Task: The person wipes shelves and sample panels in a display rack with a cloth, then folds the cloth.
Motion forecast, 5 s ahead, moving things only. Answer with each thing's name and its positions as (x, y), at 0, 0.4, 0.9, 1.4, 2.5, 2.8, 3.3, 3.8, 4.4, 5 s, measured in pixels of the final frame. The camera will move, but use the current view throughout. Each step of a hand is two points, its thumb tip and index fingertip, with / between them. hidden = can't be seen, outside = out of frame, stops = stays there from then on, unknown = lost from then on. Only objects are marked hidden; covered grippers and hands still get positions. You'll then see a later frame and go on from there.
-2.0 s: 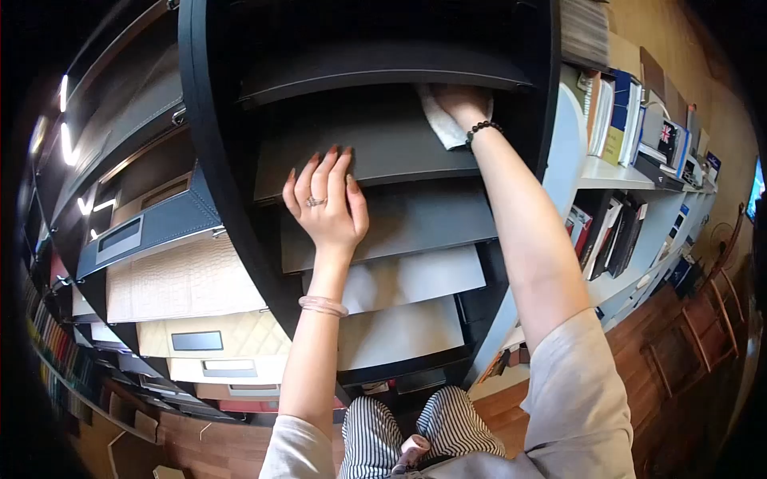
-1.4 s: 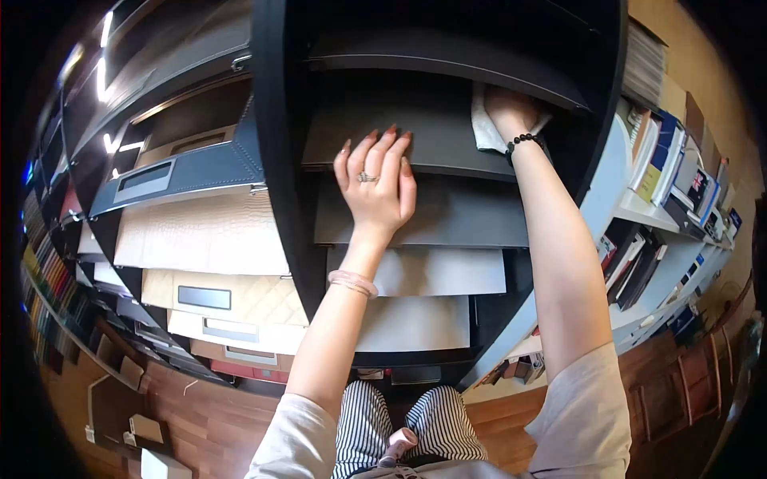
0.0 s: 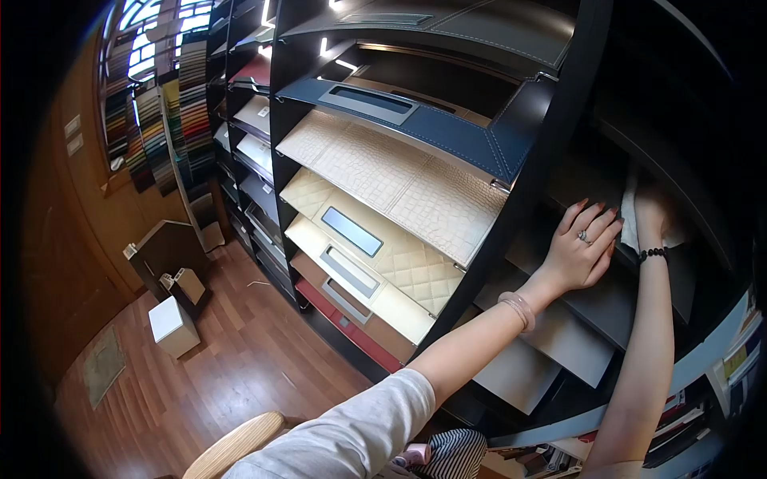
white cleaning cloth: (632, 216) (614, 199) (625, 202) (621, 196) (617, 193) (614, 191) (609, 188) (602, 195) stops
right hand: (641, 179)/(653, 187) (603, 160)/(605, 154) (627, 165)/(640, 163) (625, 166)/(638, 169) (614, 155)/(620, 149) (607, 152)/(608, 144) (601, 161)/(593, 152) (599, 175)/(584, 163) (594, 174)/(579, 160) (591, 166)/(583, 152)

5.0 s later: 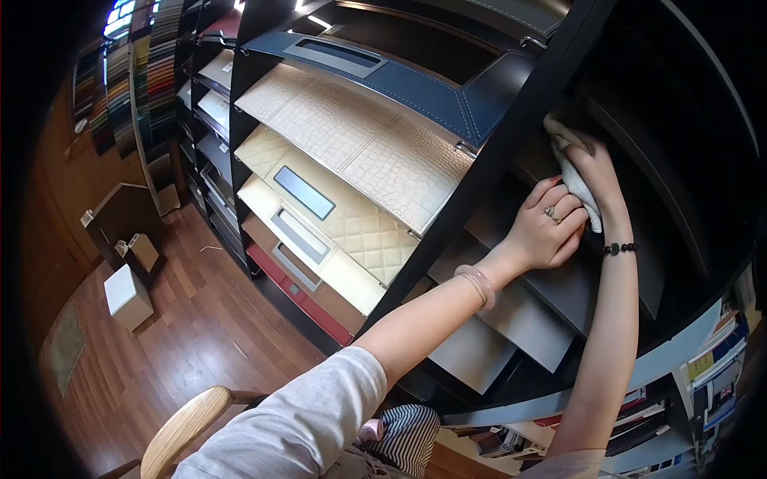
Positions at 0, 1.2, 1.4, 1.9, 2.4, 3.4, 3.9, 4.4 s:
white cleaning cloth: (572, 175) (580, 186) (579, 187) (584, 185) (592, 179) (583, 197) stops
left hand: (579, 229)/(584, 215) (578, 231)/(582, 212) (578, 231)/(582, 213) (579, 228)/(581, 213) (577, 225)/(584, 216) (569, 240)/(585, 248) (572, 245)/(586, 251) (574, 246)/(585, 250)
right hand: (569, 144)/(561, 130) (575, 160)/(554, 146) (577, 165)/(555, 153) (587, 162)/(570, 156) (589, 163)/(572, 155) (595, 190)/(577, 166) (593, 193)/(572, 175) (593, 189)/(573, 175)

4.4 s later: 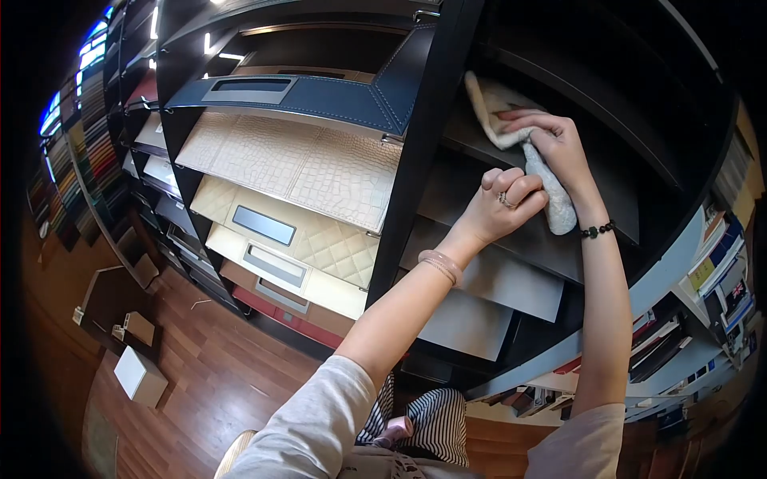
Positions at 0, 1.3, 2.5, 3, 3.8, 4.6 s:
white cleaning cloth: (523, 144) (535, 152) (547, 166) (594, 202) (581, 187) (529, 160)
left hand: (530, 198)/(542, 199) (528, 199)/(540, 202) (518, 185)/(527, 183) (517, 187)/(529, 182) (532, 205)/(531, 205) (532, 210)/(526, 205)
right hand: (532, 137)/(507, 129) (549, 155)/(521, 137) (534, 160)/(533, 144) (594, 176)/(602, 170) (576, 163)/(575, 157) (517, 129)/(521, 128)

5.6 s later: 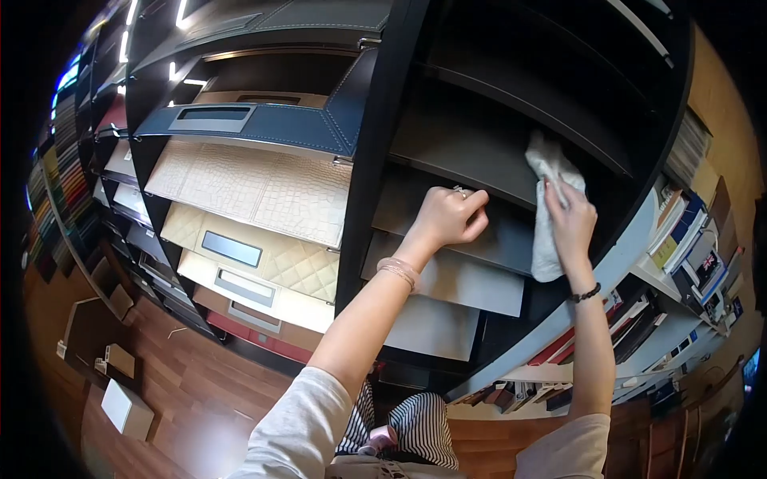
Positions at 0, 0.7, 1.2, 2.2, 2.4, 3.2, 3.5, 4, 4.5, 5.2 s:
white cleaning cloth: (551, 198) (599, 187) (565, 159) (462, 83) (470, 79) (477, 102) (559, 143) (640, 151) (629, 162) (655, 105)
left hand: (477, 205)/(479, 205) (476, 205)/(478, 204) (475, 209)/(484, 203) (471, 194)/(479, 175) stops
right hand: (548, 186)/(554, 181) (614, 171)/(623, 139) (581, 144)/(575, 111) (474, 85)/(463, 50) (487, 91)/(477, 56) (488, 100)/(481, 48) (562, 137)/(572, 94) (656, 161)/(651, 117) (641, 144)/(635, 126) (668, 93)/(664, 72)

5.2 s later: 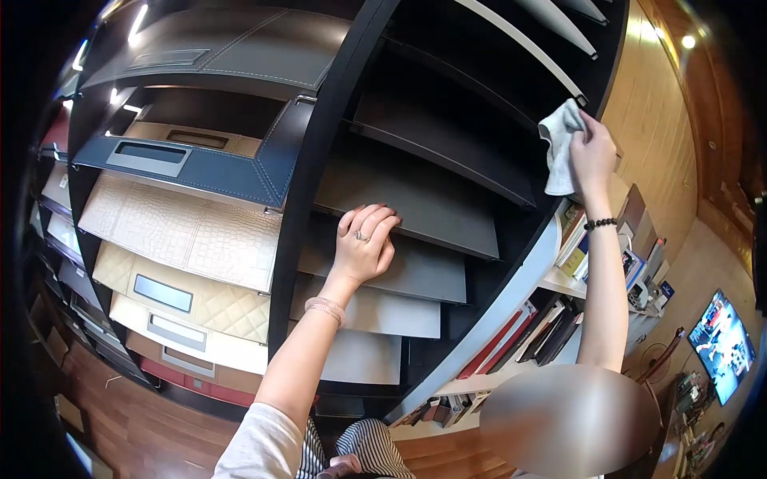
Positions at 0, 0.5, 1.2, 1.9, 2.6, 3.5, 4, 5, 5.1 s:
white cleaning cloth: (561, 144) (538, 139) (494, 115) (526, 139) (517, 114) (476, 91) (428, 78) (440, 60) (442, 57)
right hand: (575, 132)/(574, 113) (548, 119)/(537, 102) (514, 92)/(509, 75) (540, 113)/(551, 101) (508, 79)/(511, 69) (463, 62)/(454, 49) (416, 38)/(416, 31) (412, 24)/(412, 31) (421, 30)/(426, 34)

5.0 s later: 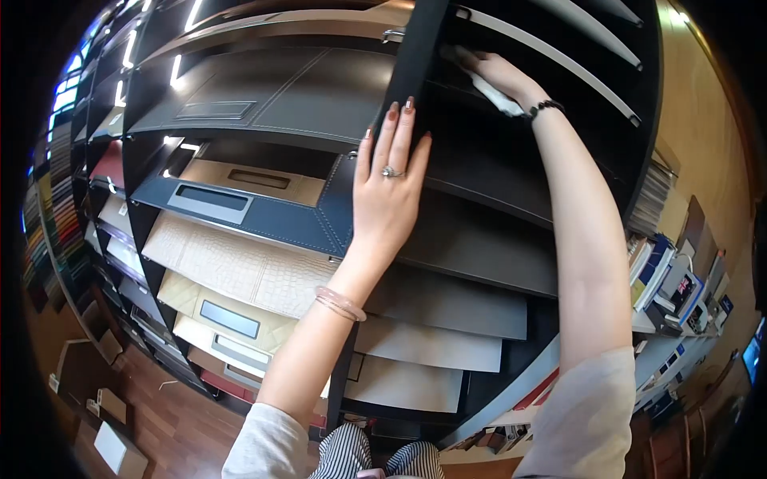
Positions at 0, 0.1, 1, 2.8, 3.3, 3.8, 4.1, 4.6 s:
white cleaning cloth: (489, 91) (491, 87) (593, 174) (467, 192) (467, 194) (546, 204) (522, 198) (529, 180)
right hand: (455, 57)/(457, 62) (465, 60)/(471, 63) (578, 141)/(574, 132) (469, 176)/(463, 160) (461, 194)/(456, 169) (540, 166)/(541, 164) (526, 175)/(519, 170) (515, 148)/(514, 141)

